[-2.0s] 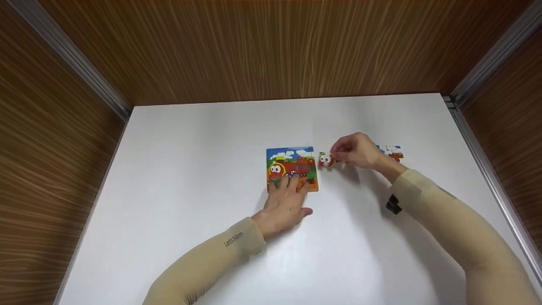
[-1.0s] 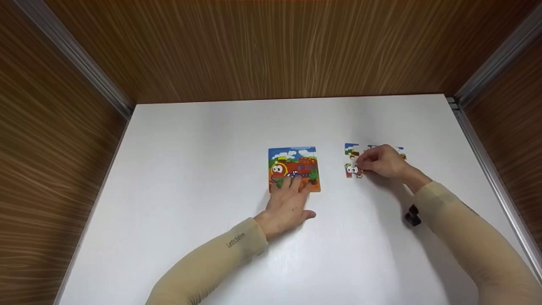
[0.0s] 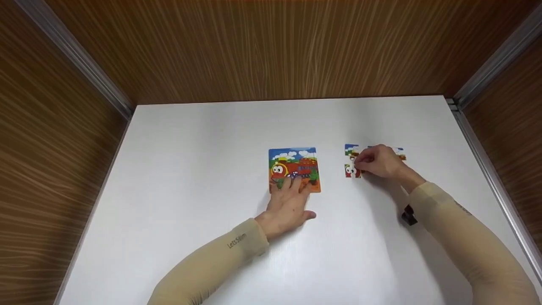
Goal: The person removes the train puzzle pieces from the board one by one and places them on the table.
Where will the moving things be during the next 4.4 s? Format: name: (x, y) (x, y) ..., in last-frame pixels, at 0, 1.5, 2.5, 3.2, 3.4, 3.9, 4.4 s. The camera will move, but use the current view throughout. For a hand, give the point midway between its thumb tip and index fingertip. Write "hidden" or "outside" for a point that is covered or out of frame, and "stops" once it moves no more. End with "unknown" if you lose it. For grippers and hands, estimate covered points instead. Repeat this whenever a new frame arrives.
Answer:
right hand: (359, 163) (314, 160) (297, 164) (298, 164) (298, 164) (299, 161) (302, 156)

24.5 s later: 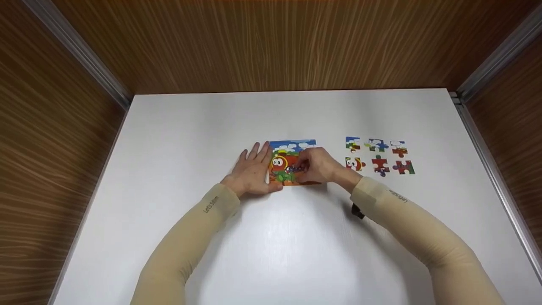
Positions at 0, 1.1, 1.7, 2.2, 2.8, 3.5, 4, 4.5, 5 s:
orange puzzle piece with green cactus: (295, 178) (297, 176) (325, 175) (351, 174) (378, 180) (384, 188) stops
right hand: (301, 172) (307, 167) (337, 168) (362, 168) (388, 173) (392, 180) (392, 179) (390, 179) (381, 173)

